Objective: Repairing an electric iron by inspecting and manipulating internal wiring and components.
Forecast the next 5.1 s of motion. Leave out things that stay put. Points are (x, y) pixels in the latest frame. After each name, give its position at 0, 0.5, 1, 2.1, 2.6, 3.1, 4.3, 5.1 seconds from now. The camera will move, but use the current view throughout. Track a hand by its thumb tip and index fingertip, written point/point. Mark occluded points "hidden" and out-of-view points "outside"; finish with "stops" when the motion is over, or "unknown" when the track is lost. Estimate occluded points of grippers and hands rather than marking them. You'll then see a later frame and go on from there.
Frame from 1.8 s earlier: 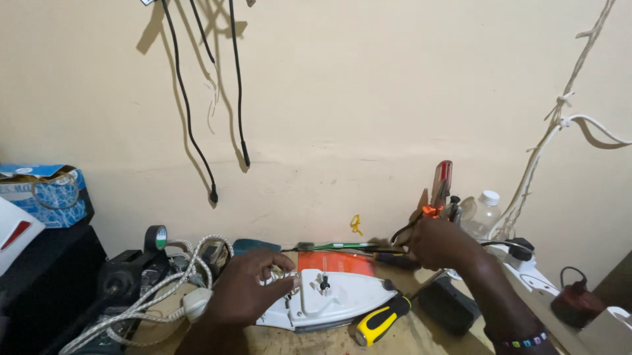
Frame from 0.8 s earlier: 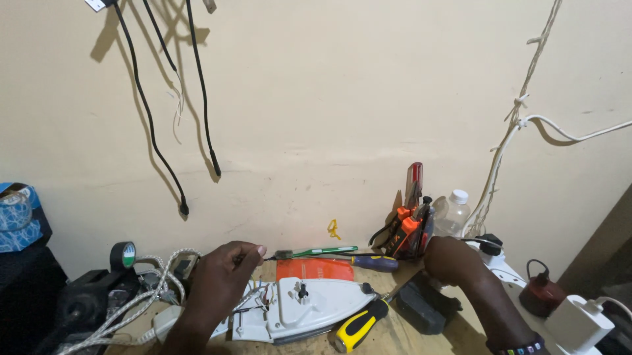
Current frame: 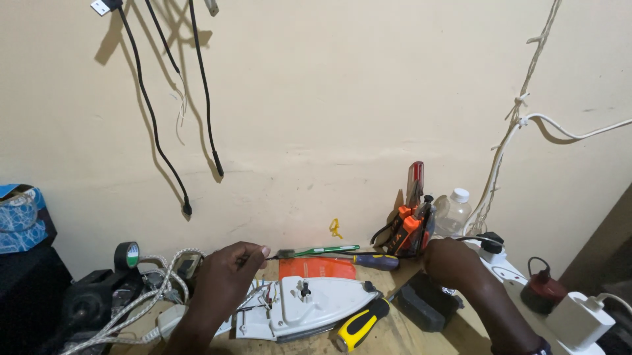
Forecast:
left hand: (265, 250)/(268, 260) (265, 248)/(268, 260) (264, 248)/(266, 263) (264, 250)/(269, 263) (262, 251)/(265, 267) (264, 249)/(266, 265) (272, 238)/(277, 237) (281, 248)/(286, 243)
right hand: (434, 268)/(431, 271) (449, 247)/(451, 248) (456, 268)/(430, 256) (435, 262)/(435, 266) (437, 271)/(433, 273) (429, 271)/(431, 273) (310, 245)/(303, 240) (293, 256)/(285, 249)

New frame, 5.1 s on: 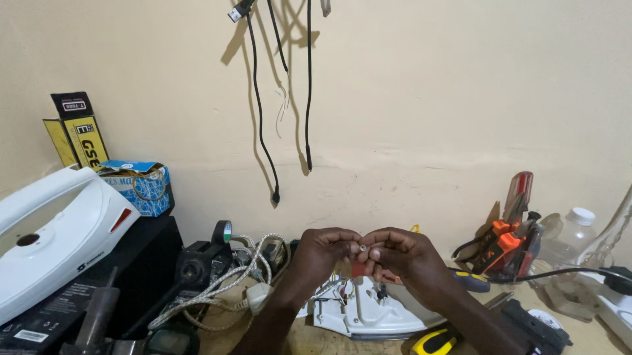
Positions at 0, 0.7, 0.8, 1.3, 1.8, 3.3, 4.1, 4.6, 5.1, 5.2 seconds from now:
orange-handled long-nose pliers: (499, 230) (499, 230) (499, 230) (499, 230) hidden (406, 242) (378, 236) (373, 235) (375, 240) (375, 240)
small white wire connector cap: (362, 248) (363, 247) (364, 245) (367, 241) (354, 225) stops
left hand: (358, 245)/(363, 241) (358, 241)/(365, 241) (359, 243)/(367, 241) (361, 237)/(365, 239) (354, 230)/(356, 225) stops
right hand: (370, 255)/(362, 246) (369, 251)/(363, 246) (369, 249)/(365, 247) (368, 246)/(365, 244) (474, 206)/(484, 197) (391, 247)/(393, 249) (397, 257)/(376, 228) (395, 257)/(379, 244) (387, 263)/(386, 252) (389, 262)/(386, 252)

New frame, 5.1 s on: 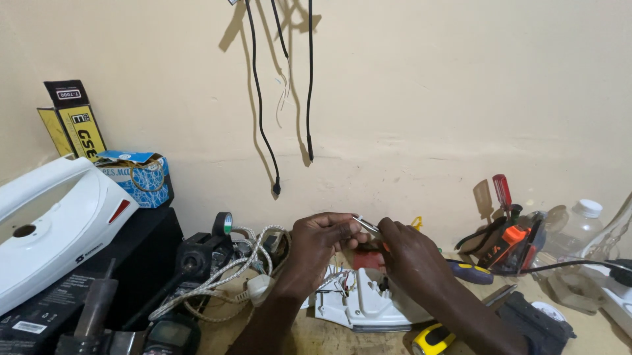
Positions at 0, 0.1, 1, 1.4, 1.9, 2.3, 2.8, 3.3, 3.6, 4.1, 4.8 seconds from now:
orange-handled long-nose pliers: (377, 234) (377, 234) (392, 246) (399, 249) (398, 248) (377, 249) (382, 258) (366, 265) (365, 263) (364, 266) (360, 269)
left hand: (359, 224)/(357, 221) (359, 225)/(358, 221) (355, 220)/(360, 215) (358, 220)/(364, 216) (341, 234)/(347, 234) (335, 270)/(341, 264) (350, 271)/(348, 278) (347, 278)/(343, 290) stops
right hand: (389, 257)/(389, 246) (391, 255)/(388, 245) (371, 264)/(377, 261) (389, 271)/(387, 265) (383, 272)/(387, 267) (384, 263)/(376, 250) (392, 274)/(395, 267) (385, 281)/(374, 268) (386, 276)/(373, 265) (381, 277)/(362, 260) (386, 279)/(364, 265)

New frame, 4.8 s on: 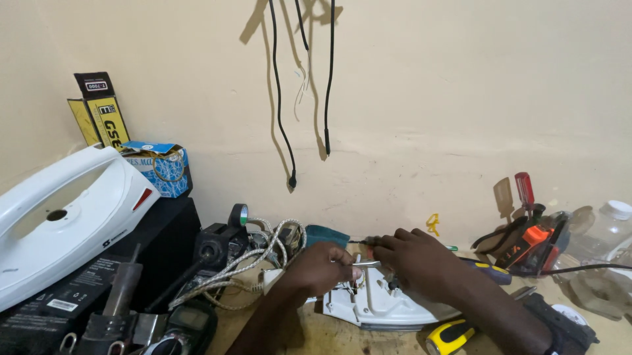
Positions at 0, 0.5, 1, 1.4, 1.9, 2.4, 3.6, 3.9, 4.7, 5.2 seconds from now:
orange-handled long-nose pliers: (375, 263) (380, 259) (405, 230) (417, 251) (418, 256) (419, 267) stops
small off-white wire connector cap: hidden hidden hidden hidden hidden hidden (389, 227) (391, 223) (409, 217) (397, 226)
left hand: (361, 271)/(357, 281) (361, 270)/(353, 278) (361, 271)/(360, 276) (357, 271)/(357, 276) (359, 271)/(357, 278) (359, 281)/(356, 281) (359, 283)/(357, 281) (359, 281)/(356, 280) (362, 280)/(359, 280) (374, 263)/(366, 266)
right hand: (401, 275)/(378, 261) (400, 272)/(374, 247) (406, 244)/(403, 232) (422, 262)/(407, 246) (423, 264)/(418, 263) (374, 256)/(365, 243) (388, 228)/(383, 226) (395, 222)/(395, 224) (411, 220)/(403, 214) (402, 224)/(398, 223)

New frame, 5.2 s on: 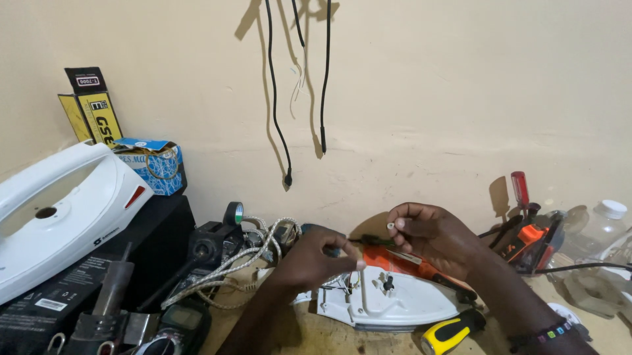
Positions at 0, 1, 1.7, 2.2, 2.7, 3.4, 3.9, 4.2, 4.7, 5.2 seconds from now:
small off-white wire connector cap: (391, 226) hidden hidden (392, 233) (379, 236) (377, 228) (395, 221) (394, 221) hidden hidden
left hand: (367, 263)/(359, 266) (349, 237)/(350, 236) (350, 238)/(351, 238) (350, 238)/(352, 237) (348, 240)/(352, 239) (347, 244)/(352, 238) (348, 245)/(352, 238) (348, 245)/(352, 238) (352, 244)/(354, 238) (356, 248)/(362, 244)
right hand: (396, 224)/(392, 223) (387, 246)/(387, 243) (381, 236)/(378, 234) (388, 234)/(381, 228) (378, 237)/(368, 231) (380, 228)/(380, 232) (397, 223)/(398, 224) (396, 222)/(397, 223) (396, 251)/(394, 252) (365, 241)/(363, 244)

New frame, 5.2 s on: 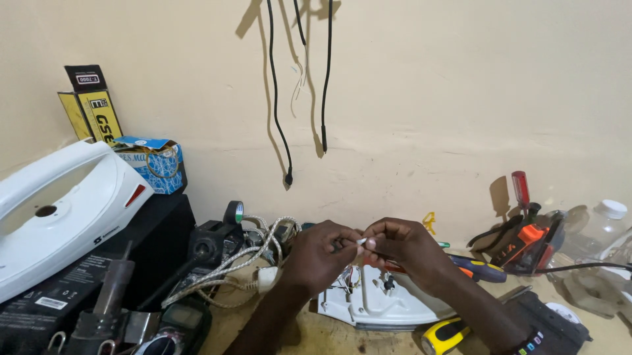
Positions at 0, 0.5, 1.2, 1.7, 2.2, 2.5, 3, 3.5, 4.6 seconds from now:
small white wire connector cap: (361, 242) (386, 228) (384, 229) (362, 251) (354, 261) (353, 261) (351, 264) (353, 266) hidden
left hand: (357, 247)/(363, 244) (352, 284)/(350, 275) (352, 271)/(349, 287) (358, 281)/(348, 288) (356, 281)/(350, 288) (357, 280)/(351, 287) (352, 280)/(344, 287) (355, 288)/(346, 295) (356, 279)/(348, 288)
right hand: (366, 241)/(364, 244) (388, 232)/(382, 223) (384, 232)/(380, 225) (365, 246)/(363, 251) (357, 259)/(354, 266) (357, 256)/(350, 260) (355, 257)/(353, 260) (352, 256)/(350, 264) (355, 259)/(345, 264)

